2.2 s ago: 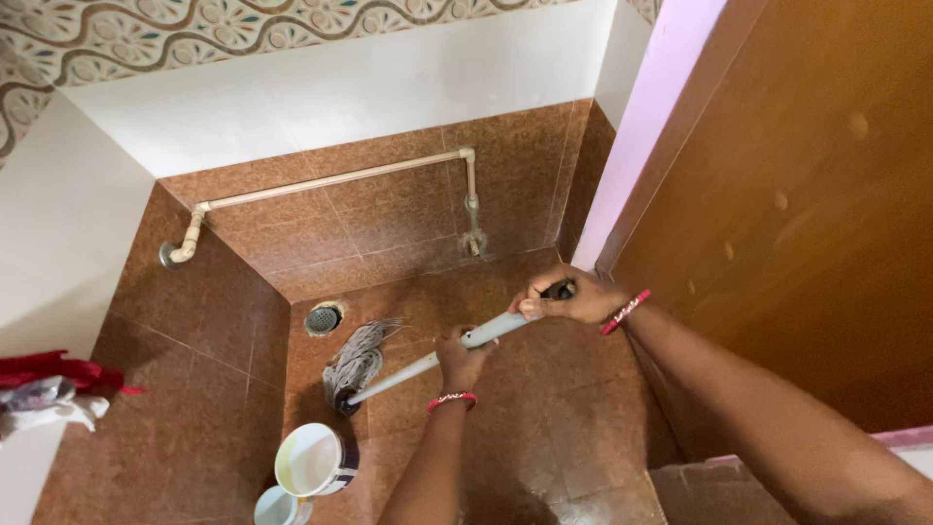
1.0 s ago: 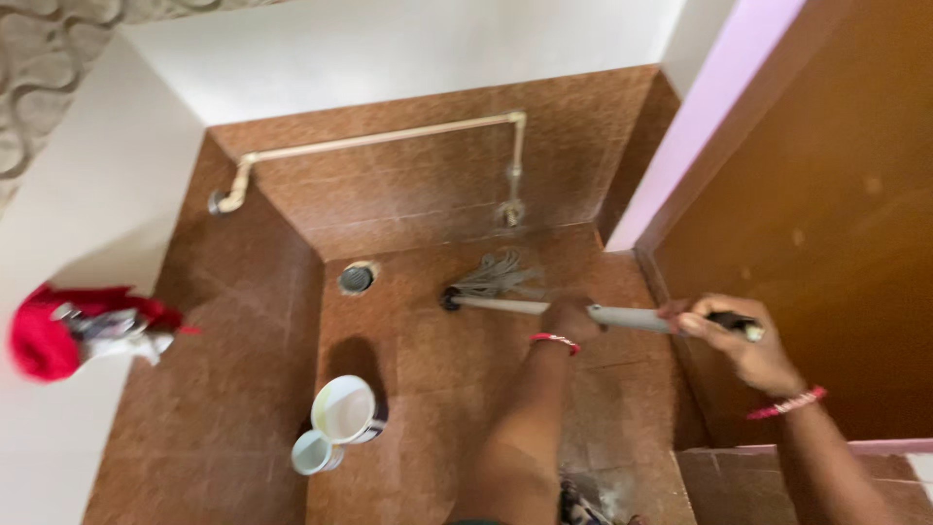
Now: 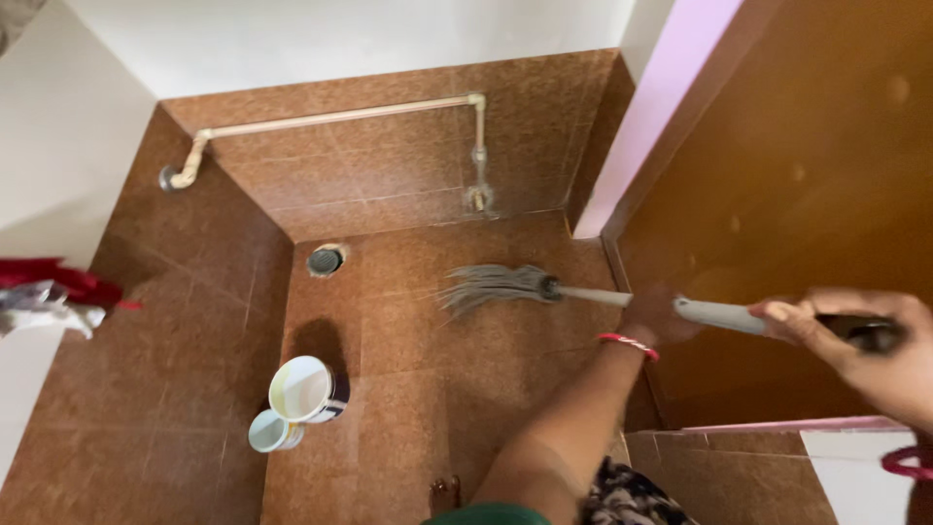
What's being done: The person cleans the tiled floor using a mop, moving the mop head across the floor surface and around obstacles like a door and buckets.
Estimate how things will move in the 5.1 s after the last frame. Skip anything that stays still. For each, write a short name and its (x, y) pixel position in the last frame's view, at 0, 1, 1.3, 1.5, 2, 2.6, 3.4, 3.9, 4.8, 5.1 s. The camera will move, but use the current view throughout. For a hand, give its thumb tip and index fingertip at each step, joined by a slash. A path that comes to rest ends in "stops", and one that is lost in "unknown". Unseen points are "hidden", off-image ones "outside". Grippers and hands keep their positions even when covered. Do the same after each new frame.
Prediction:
grey string mop with long handle: (606, 298) (377, 342) (448, 327) (542, 300) (630, 338) (384, 324) (617, 282) (526, 296) (483, 310) (618, 305)
left hand: (702, 330)/(686, 316) (450, 340)/(443, 330) (512, 325)/(505, 324) (601, 316)/(595, 320) (715, 382)/(709, 368) (456, 331)/(451, 328) (663, 327)/(658, 321) (590, 333)/(581, 325) (554, 326)/(542, 313) (710, 341)/(695, 332)
right hand: (772, 318)/(764, 330) (487, 352)/(495, 355) (569, 356)/(594, 358) (662, 369)/(685, 373) (769, 376)/(779, 382) (473, 367)/(484, 367) (717, 382)/(727, 388) (651, 359)/(661, 367) (620, 348)/(615, 345) (783, 345)/(780, 356)

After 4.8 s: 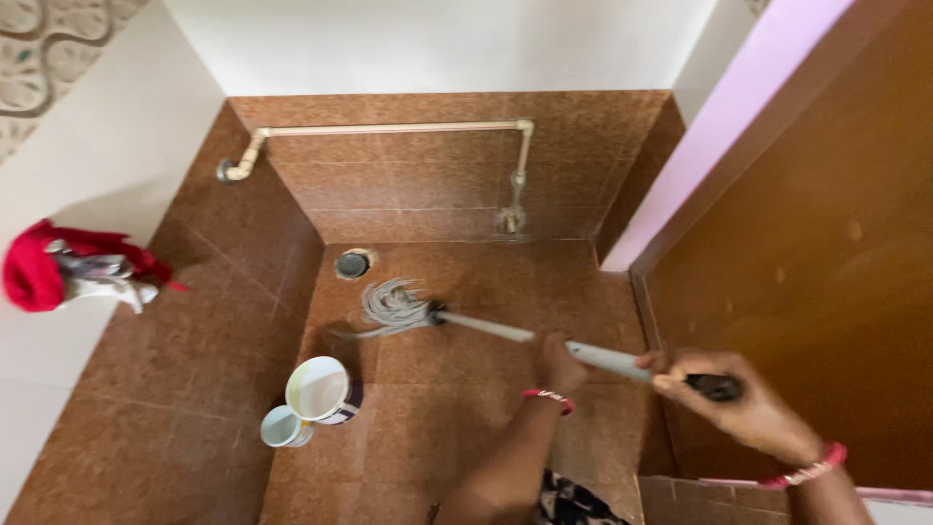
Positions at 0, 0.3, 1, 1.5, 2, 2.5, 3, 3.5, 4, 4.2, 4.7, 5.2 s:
grey string mop with long handle: (516, 334) (652, 344) (569, 322) (407, 352) (573, 308) (611, 312) (407, 314) (462, 320) (635, 302) (660, 321) (473, 319) (426, 359)
left hand: (581, 357)/(570, 342) (742, 392)/(727, 381) (565, 343)/(565, 329) (461, 341)/(454, 342) (624, 330)/(621, 326) (666, 352)/(664, 342) (466, 322)/(460, 313) (513, 317)/(500, 315) (673, 344)/(667, 324) (708, 364)/(705, 348) (550, 341)/(545, 327) (493, 352)/(481, 345)
right hand: (660, 390)/(654, 387) (830, 408)/(825, 418) (636, 307)/(634, 307) (504, 357)/(526, 359) (680, 383)/(719, 390) (758, 364)/(760, 378) (493, 319)/(488, 314) (557, 302)/(583, 317) (705, 335)/(732, 354) (763, 329)/(764, 351) (602, 325)/(604, 338) (552, 356)/(568, 367)

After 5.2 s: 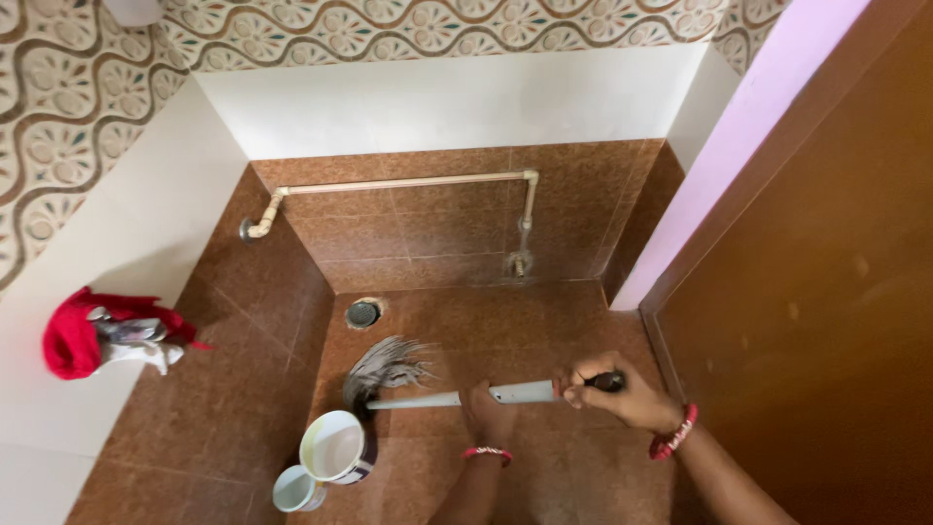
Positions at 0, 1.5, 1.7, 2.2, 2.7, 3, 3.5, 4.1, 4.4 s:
grey string mop with long handle: (445, 400) (441, 384) (456, 405) (622, 349) (653, 381) (503, 359) (482, 366) (687, 351) (638, 380)
left hand: (509, 391)/(496, 384) (507, 382)/(503, 368) (515, 400)/(503, 386) (668, 380)/(658, 369) (727, 434)/(718, 424) (558, 399)/(553, 392) (543, 383)/(536, 378) (766, 400)/(761, 391) (729, 413)/(720, 402)
right hand: (570, 394)/(585, 404) (561, 366)/(572, 371) (580, 386)/(590, 397) (764, 414)/(792, 422) (863, 456)/(856, 463) (614, 457)/(621, 462) (609, 436)/(625, 439) (872, 394)/(861, 414) (870, 385)/(853, 425)

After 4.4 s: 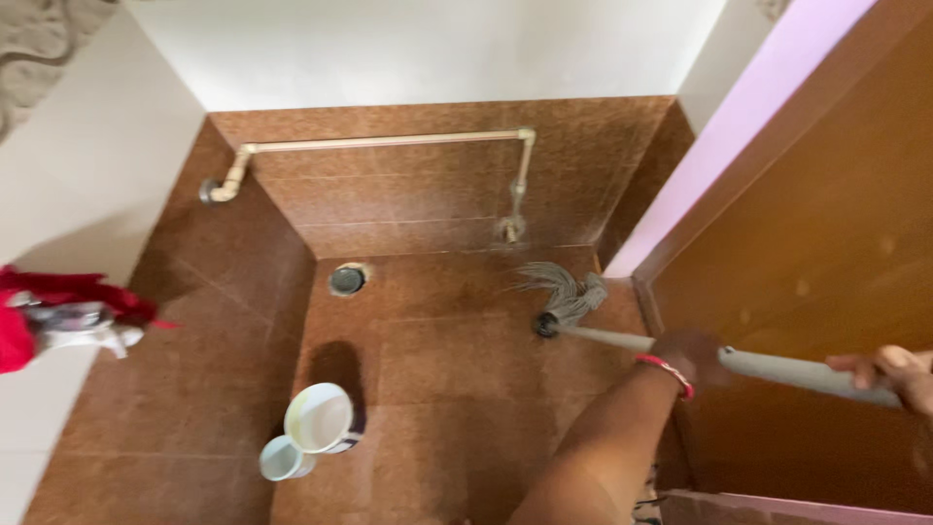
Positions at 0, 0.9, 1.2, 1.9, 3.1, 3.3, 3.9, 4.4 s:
grey string mop with long handle: (636, 343) (540, 337) (680, 340) (501, 340) (724, 381) (633, 350) (457, 371) (643, 320)
left hand: (726, 376)/(716, 364) (621, 335)/(602, 324) (776, 385)/(760, 370) (573, 363)/(568, 351) (770, 423)/(760, 407) (688, 389)/(679, 376) (511, 370)/(509, 362) (687, 353)/(680, 342)
right hand: (879, 350)/(855, 390) (726, 374)/(723, 378) (871, 399)/(859, 399) (682, 377)/(677, 375) (865, 411)/(873, 418) (778, 405)/(785, 407) (598, 381)/(611, 396) (784, 397)/(796, 402)

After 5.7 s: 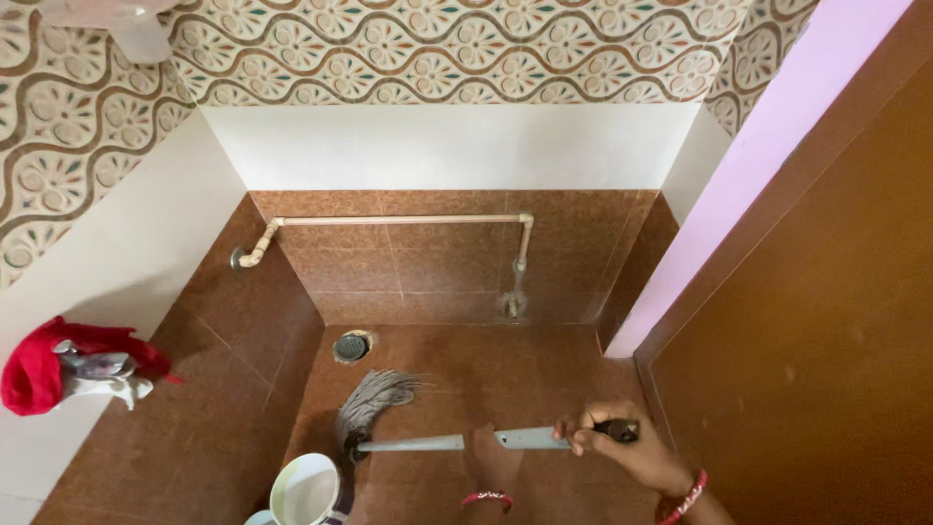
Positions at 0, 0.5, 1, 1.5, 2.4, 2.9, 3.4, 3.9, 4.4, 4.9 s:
grey string mop with long handle: (449, 442) (663, 403) (602, 430) (424, 428) (704, 434) (479, 361) (458, 393) (624, 360) (592, 378) (421, 380)
left hand: (537, 420)/(519, 412) (723, 461)/(705, 440) (672, 487)/(666, 469) (497, 436)/(488, 431) (707, 453)/(703, 443) (535, 382)/(529, 374) (513, 376)/(506, 374) (672, 398)/(666, 387) (646, 411)/(643, 401) (490, 387)/(476, 373)
right hand: (580, 435)/(592, 450) (803, 486)/(820, 491) (792, 524)/(796, 520) (552, 454)/(555, 458) (849, 491)/(846, 489) (563, 389)/(569, 389) (579, 335)/(577, 347) (717, 409)/(716, 406) (690, 395)/(686, 393) (522, 364)/(526, 368)

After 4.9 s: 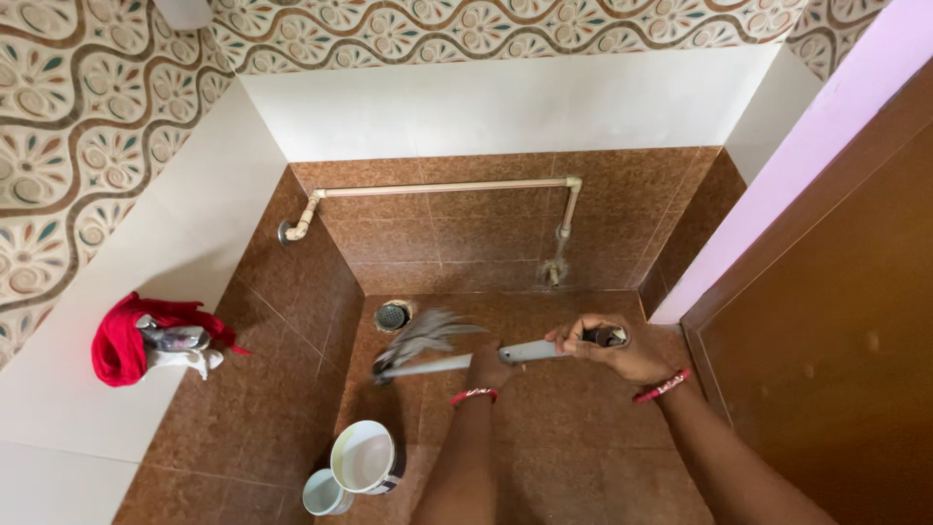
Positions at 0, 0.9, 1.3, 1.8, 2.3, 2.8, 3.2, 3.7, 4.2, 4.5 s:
grey string mop with long handle: (458, 362) (713, 339) (620, 339) (474, 385) (690, 380) (762, 427) (523, 376) (539, 394) (731, 353) (710, 384)
left hand: (526, 366)/(510, 352) (773, 395)/(759, 376) (682, 381)/(671, 361) (542, 396)/(533, 384) (777, 401)/(749, 393) (848, 459)/(825, 433) (582, 383)/(571, 363) (597, 376)/(582, 370) (783, 402)/(773, 386) (763, 426)/(757, 411)
right hand: (568, 345)/(573, 349) (783, 363)/(802, 373) (704, 354)/(708, 352) (589, 401)/(595, 400) (891, 416)/(870, 415) outside/(925, 411) (626, 377)/(624, 375) (674, 391)/(684, 393) (839, 405)/(844, 405) (824, 404)/(822, 381)

